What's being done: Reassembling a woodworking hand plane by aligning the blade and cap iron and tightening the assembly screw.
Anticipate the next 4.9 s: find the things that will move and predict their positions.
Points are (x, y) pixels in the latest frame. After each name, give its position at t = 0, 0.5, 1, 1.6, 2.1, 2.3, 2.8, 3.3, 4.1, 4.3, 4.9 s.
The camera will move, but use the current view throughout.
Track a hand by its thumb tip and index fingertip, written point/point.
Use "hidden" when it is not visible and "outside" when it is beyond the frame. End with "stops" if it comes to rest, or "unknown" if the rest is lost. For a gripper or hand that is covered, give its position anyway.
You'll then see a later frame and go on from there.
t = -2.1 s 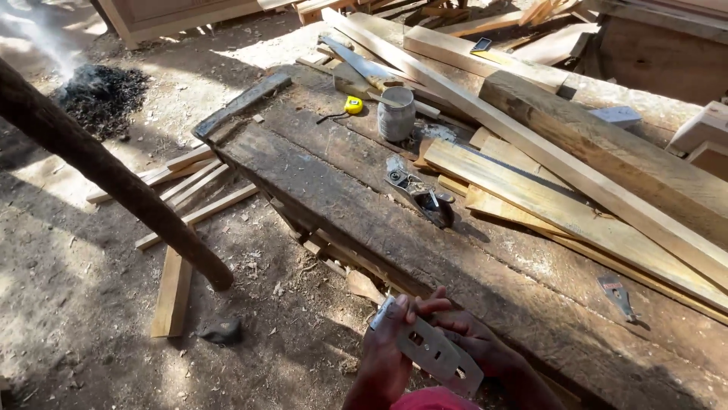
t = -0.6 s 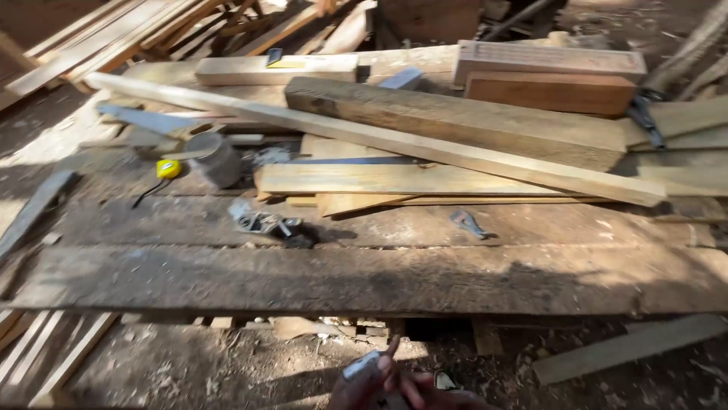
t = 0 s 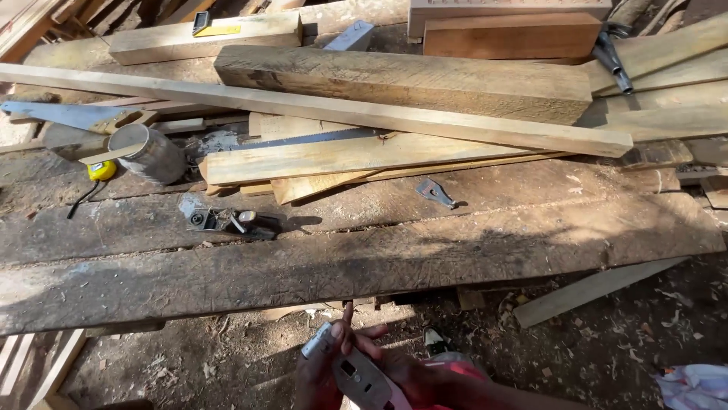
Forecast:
steel plane blade with cap iron: (355, 374) (381, 361) (377, 363) (397, 322) (398, 327) (396, 315) (411, 301) (415, 291) (423, 269) (432, 263) (425, 236)
silver metal lever cap: (436, 192) (436, 192) (436, 192) (428, 209) (442, 210) (443, 212) (424, 272) (432, 267) (476, 248) (490, 252) (490, 237)
left hand: (342, 325)/(356, 348) (373, 326)/(387, 344) (344, 338)/(350, 336) (373, 278)/(376, 293) (372, 281)/(371, 297) (366, 270)/(368, 285) (373, 249)/(378, 268) (391, 250)/(390, 268) (421, 230)/(420, 247) (435, 231)/(434, 250) (449, 222)/(434, 237)

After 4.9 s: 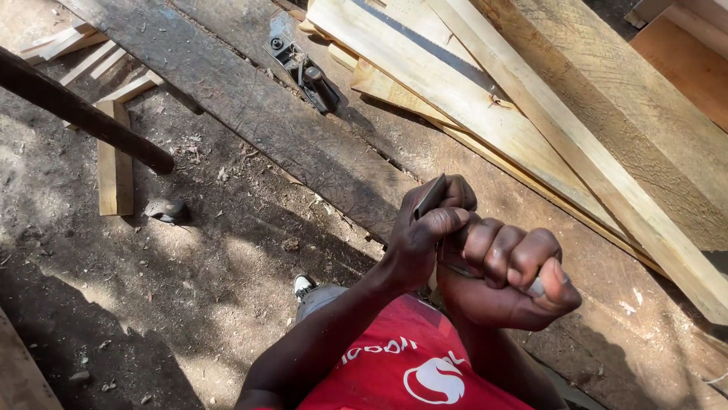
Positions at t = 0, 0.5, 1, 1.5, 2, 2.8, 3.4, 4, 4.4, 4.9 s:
steel plane blade with cap iron: (432, 211) (491, 232) (509, 250) (454, 249) (403, 270) (283, 298) (276, 196) (275, 151) (270, 144) (271, 142)
silver metal lever cap: (483, 264) (554, 246) (566, 257) (529, 269) (439, 280) (381, 247) (345, 226) (303, 205) (289, 192) (281, 182)
left hand: (465, 218)/(440, 219) (487, 226)/(492, 204) (523, 237)/(503, 237) (475, 231)/(449, 230) (419, 217)/(414, 242) (269, 269)/(284, 273) (276, 176)/(277, 185) (256, 115)/(236, 120) (226, 107)/(252, 112) (256, 84)/(268, 112)
right hand: (543, 274)/(512, 282) (566, 230)/(545, 237) (545, 257)/(531, 256) (601, 249)/(564, 271) (495, 272)/(476, 284) outside/(437, 392) (311, 235)/(338, 196) (291, 196)/(306, 207) (289, 184)/(293, 199) (275, 179)/(319, 150)

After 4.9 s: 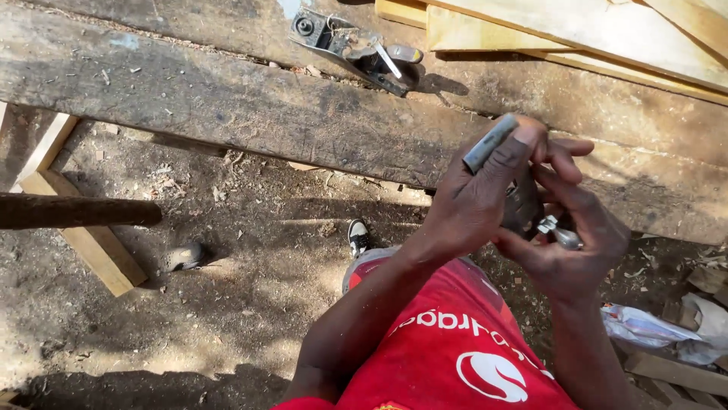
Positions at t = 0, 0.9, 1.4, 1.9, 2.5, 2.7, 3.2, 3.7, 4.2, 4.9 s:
steel plane blade with cap iron: (514, 188) (490, 199) (513, 221) (487, 199) (552, 232) (555, 229) (576, 252) (635, 250) (654, 302) (544, 207)
silver metal lever cap: (560, 232) (544, 236) (544, 249) (539, 250) (651, 264) (653, 254) outside outside outside (659, 257)
left hand: (532, 132)/(550, 162) (502, 142)/(519, 183) (533, 174)/(542, 203) (493, 141)/(475, 164) (562, 176)/(561, 201) (568, 173)/(576, 196) (589, 184)/(596, 199) (651, 208)/(631, 217) (715, 310)/(658, 274) (555, 170)/(518, 183)
right hand: (496, 221)/(549, 167) (479, 233)/(511, 197) (484, 248)/(518, 192) (515, 230)/(517, 210) outside/(710, 279) outside/(704, 271) outside/(724, 318) outside outside (588, 252)/(592, 229)

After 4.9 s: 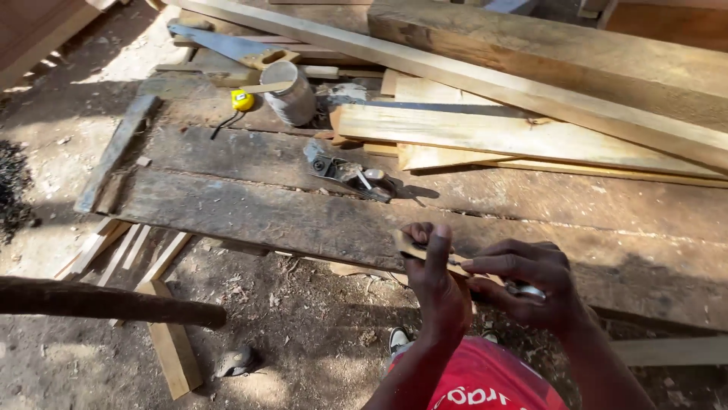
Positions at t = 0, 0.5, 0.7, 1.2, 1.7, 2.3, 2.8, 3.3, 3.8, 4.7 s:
steel plane blade with cap iron: (438, 259) (462, 254) (469, 260) (476, 271) (473, 278) (480, 274) (483, 272) (484, 265) (489, 268) (481, 269)
silver metal lever cap: (526, 292) (552, 265) (533, 271) (533, 286) (538, 302) (546, 296) (551, 291) (547, 287) (553, 289) (552, 292)
left hand: (445, 233)/(426, 245) (445, 215)/(467, 214) (442, 219)/(462, 240) (455, 228)/(472, 244) (451, 230)/(464, 260) (458, 228)/(461, 254) (455, 226)/(471, 250) (466, 222)/(476, 238) (469, 223)/(479, 239) (471, 228)/(479, 248)
right hand: (473, 291)/(469, 272) (497, 252)/(490, 237) (477, 291)/(483, 234) (472, 300)/(486, 248) (475, 315)/(496, 263) (487, 313)/(507, 262) (488, 304)/(509, 256) (488, 298)/(512, 258) (490, 298)/(517, 259) (494, 307)/(512, 263)

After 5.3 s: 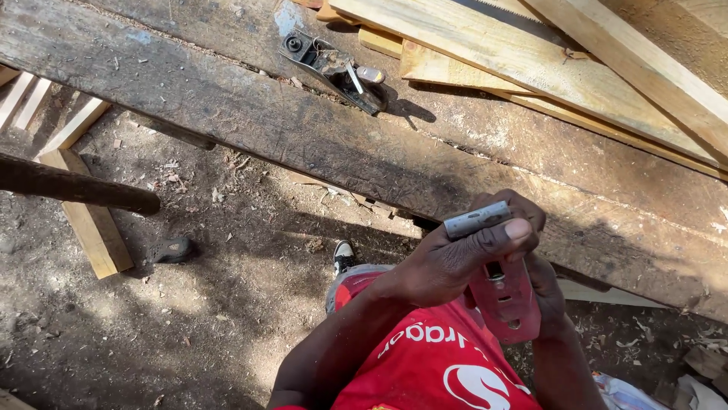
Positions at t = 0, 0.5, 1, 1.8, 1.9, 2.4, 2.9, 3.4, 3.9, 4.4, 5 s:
steel plane blade with cap iron: (496, 276) (486, 289) (456, 253) (510, 249) (526, 262) (547, 280) (557, 288) (542, 272) (457, 211) (464, 214) (486, 249)
silver metal lever cap: hidden hidden hidden (559, 255) (574, 263) (593, 281) (595, 288) (582, 278) (525, 260) (512, 258) (527, 280)
left hand: (526, 225)/(519, 253) (528, 226)/(519, 263) (499, 204)/(492, 228) (514, 271)/(512, 152) (514, 282)/(523, 157) (544, 302)/(562, 203) (554, 314)/(578, 222) (549, 301)/(562, 221) (483, 174)/(472, 171) (469, 184)/(483, 199) (514, 218)/(524, 256)
right hand: (512, 261)/(496, 256) (498, 252)/(465, 263) (481, 225)/(450, 246) (526, 304)/(512, 195) (537, 309)/(510, 215) (564, 320)/(530, 242) (574, 328)/(538, 254) (551, 311)/(524, 239) (479, 245)/(498, 215) (465, 268)/(484, 208) (469, 272)/(511, 251)

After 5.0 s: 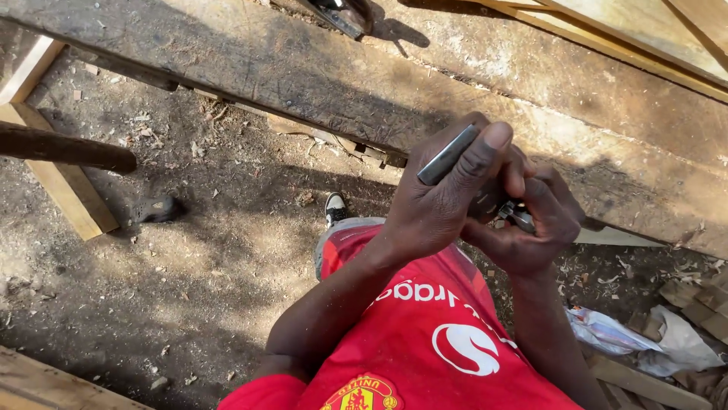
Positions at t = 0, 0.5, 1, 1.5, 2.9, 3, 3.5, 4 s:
steel plane blade with cap iron: (472, 180) (468, 178) (468, 171) (462, 164) (479, 170) (479, 171) (450, 163) (468, 205)
silver metal lever cap: (515, 215) (515, 222) (515, 220) (506, 212) (526, 213) (527, 213) (501, 222) (531, 201)
left hand: (504, 132)/(514, 181) (515, 141)/(526, 179) (516, 130)/(520, 179) (495, 110)/(500, 162) (519, 122)/(518, 175) (522, 124)/(518, 176) (482, 115)/(465, 119) (481, 157)/(469, 161)
right hand: (453, 210)/(500, 185) (451, 215)/(515, 175) (455, 206)/(504, 181) (446, 202)/(493, 177) (471, 206)/(515, 205) (471, 205)/(517, 207) (456, 212)/(478, 192) (648, 176)/(595, 210)

